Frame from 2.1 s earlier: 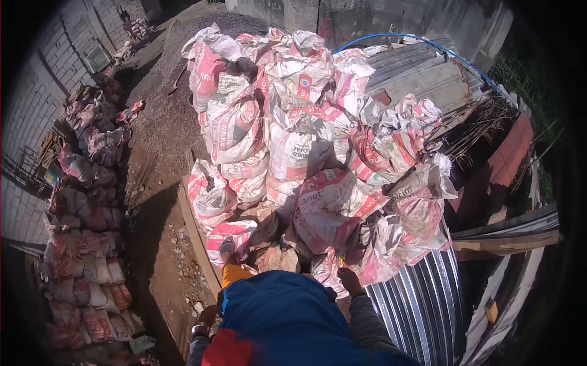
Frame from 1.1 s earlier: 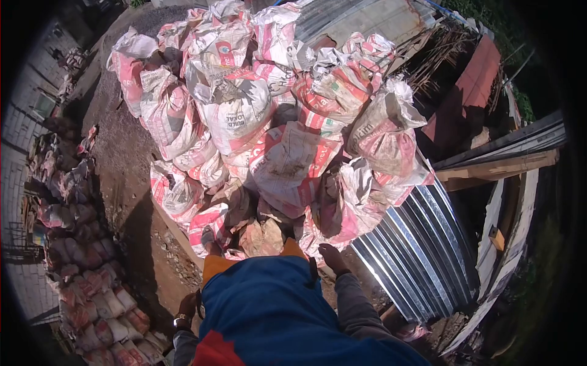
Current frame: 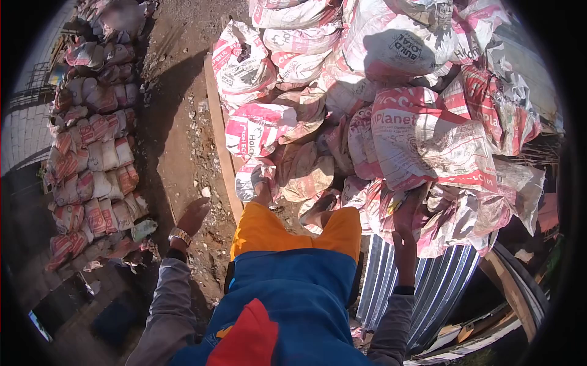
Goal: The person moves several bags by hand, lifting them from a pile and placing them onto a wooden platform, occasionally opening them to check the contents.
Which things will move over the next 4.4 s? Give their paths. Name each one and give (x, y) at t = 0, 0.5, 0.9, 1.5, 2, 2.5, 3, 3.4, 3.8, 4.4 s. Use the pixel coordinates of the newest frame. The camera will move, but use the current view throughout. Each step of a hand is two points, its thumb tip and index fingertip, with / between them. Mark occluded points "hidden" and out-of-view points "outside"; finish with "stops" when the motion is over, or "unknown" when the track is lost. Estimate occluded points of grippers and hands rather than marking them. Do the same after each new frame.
white Holcim sack with pink stripes: (257, 128) (257, 128) (257, 128) (257, 128) (257, 128) (239, 123) (244, 132) (240, 131) (246, 147) (270, 160)
left hand: (206, 204)/(207, 197) (224, 166)/(225, 165) (217, 220)/(219, 217) (213, 228)/(220, 228) (250, 128)/(236, 124) (224, 176)/(224, 175) (235, 165)/(236, 164) (227, 151)/(232, 150) (218, 153)/(230, 153) (244, 150)/(249, 156)
right hand: (393, 231)/(396, 223) (331, 242)/(337, 238) (285, 266)/(295, 267) (277, 158)/(288, 149) (288, 112)/(294, 100) (252, 95)/(255, 98) (252, 112)/(246, 104) (258, 116)/(253, 111) (269, 145)/(274, 140) (293, 180)/(292, 188)

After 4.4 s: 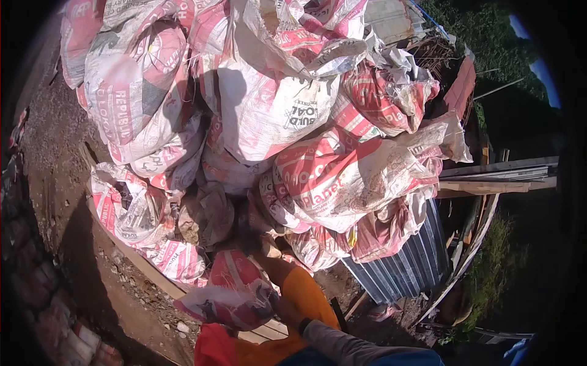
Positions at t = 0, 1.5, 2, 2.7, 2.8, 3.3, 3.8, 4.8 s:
white Holcim sack with pink stripes: (231, 291) (381, 160) (381, 159) (365, 166) stops
white and red Republic cement sack: (130, 206) (130, 206) (130, 206) (130, 206) (130, 206) (130, 206) (133, 204) (146, 211)
left hand: (206, 302)/(211, 300) (382, 162)/(382, 147) (385, 167)/(383, 154) (254, 291)/(245, 278) (201, 328)/(196, 321) (146, 350)/(145, 346) (109, 214)/(103, 214) (111, 229)/(106, 230)
right hand: (268, 296)/(270, 299) (396, 192)/(405, 172) (395, 183)/(400, 170) (379, 242)/(385, 230) (347, 268)/(356, 254) (216, 272)/(218, 251) (132, 195)/(139, 179) (155, 207)/(151, 197)

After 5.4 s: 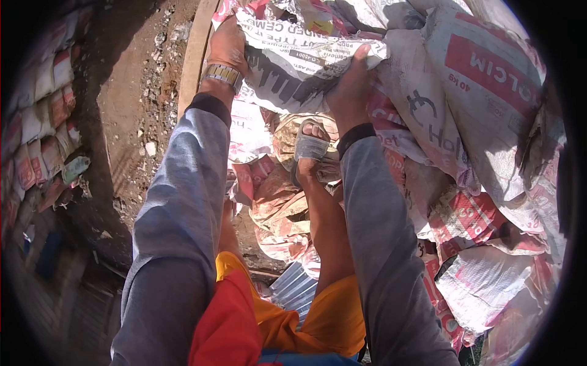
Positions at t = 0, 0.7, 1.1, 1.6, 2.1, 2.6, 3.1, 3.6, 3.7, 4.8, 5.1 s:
white and red Republic cement sack: (298, 55) (258, 153) (247, 159) (238, 263) (255, 302) outside (395, 343) (395, 341) (395, 341) (381, 350) (381, 350)
left hand: (250, 25)/(251, 19) (212, 174)/(217, 172) (230, 208)/(227, 203) (184, 288)/(188, 277) (252, 343)/(253, 336) outside outside/(389, 365) (384, 363)/(394, 364) (384, 363)/(395, 363) (137, 294)/(137, 283) (181, 339)/(182, 324)
right hand: (360, 47)/(341, 41) (270, 156)/(271, 160) (229, 157)/(233, 165) (285, 325)/(275, 311) (296, 343)/(280, 337) outside (404, 363)/(405, 357) (404, 359)/(406, 355) (404, 358)/(405, 354) (292, 345)/(294, 340) outside/(316, 361)

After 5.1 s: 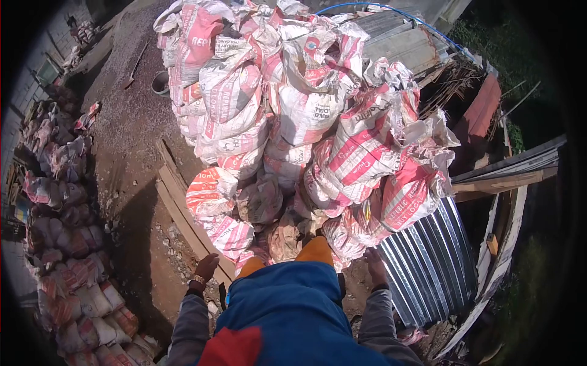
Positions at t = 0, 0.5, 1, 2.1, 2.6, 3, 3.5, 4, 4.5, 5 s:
left hand: (218, 258)/(218, 255) (222, 282)/(221, 284) (218, 260)/(216, 256) (224, 256)/(223, 248) (225, 256)/(223, 249) (214, 319)/(212, 317) (229, 312)/(228, 308) (238, 318)/(239, 314) (235, 341)/(240, 339) (249, 345)/(250, 344)
right hand: (367, 250)/(366, 247) (341, 275)/(342, 274) (338, 263)/(339, 261) (315, 311)/(315, 310) (333, 287)/(332, 286) (355, 260)/(357, 255) (340, 258)/(341, 256) (318, 302)/(323, 299) (311, 318)/(316, 317) (301, 303)/(302, 300)

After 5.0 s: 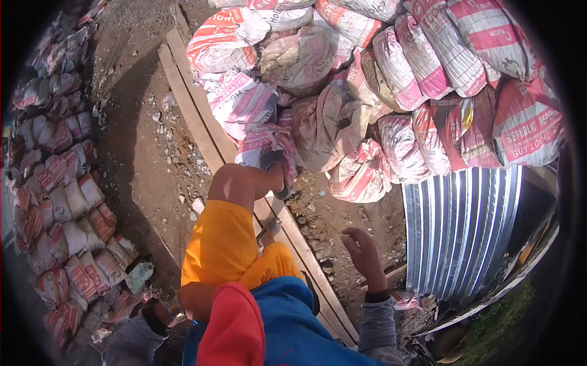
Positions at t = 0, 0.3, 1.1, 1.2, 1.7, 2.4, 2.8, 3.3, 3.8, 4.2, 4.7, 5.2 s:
left hand: (223, 307)/(226, 302) (247, 316)/(247, 305) (285, 334)/(290, 324) (277, 330)/(283, 318) (223, 298)/(230, 285) (190, 272)/(193, 262) (191, 248)/(197, 235) (183, 150)/(191, 143) (198, 160)/(205, 153) (194, 184)/(199, 177) (195, 40)/(199, 37) (223, 33)/(228, 19)
right hand: (344, 235)/(346, 229) (310, 264)/(309, 260) (305, 289)/(304, 287) (301, 284)/(301, 283) (286, 270)/(286, 267) (286, 247)/(285, 245) (276, 229)/(275, 228) (252, 216)/(253, 215) (241, 225)/(244, 224) (258, 224)/(258, 222) (232, 185)/(234, 185) (228, 55)/(239, 64)

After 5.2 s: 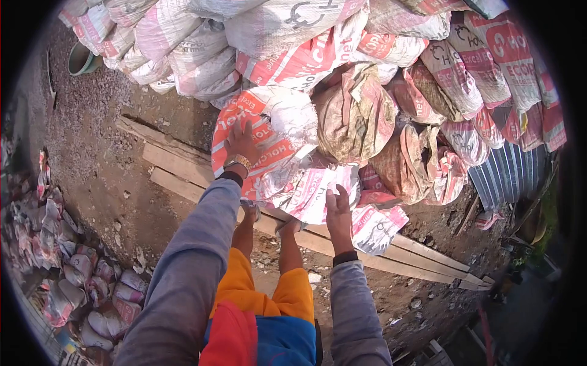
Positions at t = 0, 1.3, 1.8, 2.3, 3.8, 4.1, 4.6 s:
white Holcim sack with orange stripes: (264, 135) (252, 146) (257, 157) (290, 230) (356, 103) (362, 110) (366, 132)
left hand: (262, 144)/(249, 119) (222, 167)/(211, 138) (204, 146)/(218, 143) (243, 198)/(247, 205) (356, 99)/(354, 89) (358, 97)/(357, 86) (377, 134)/(376, 124)
right hand: (328, 191)/(338, 186) (267, 151)/(267, 132) (291, 168)/(295, 160) (347, 236)/(344, 232) (373, 106)/(382, 109) (387, 107)/(389, 113) (405, 155)/(409, 157)

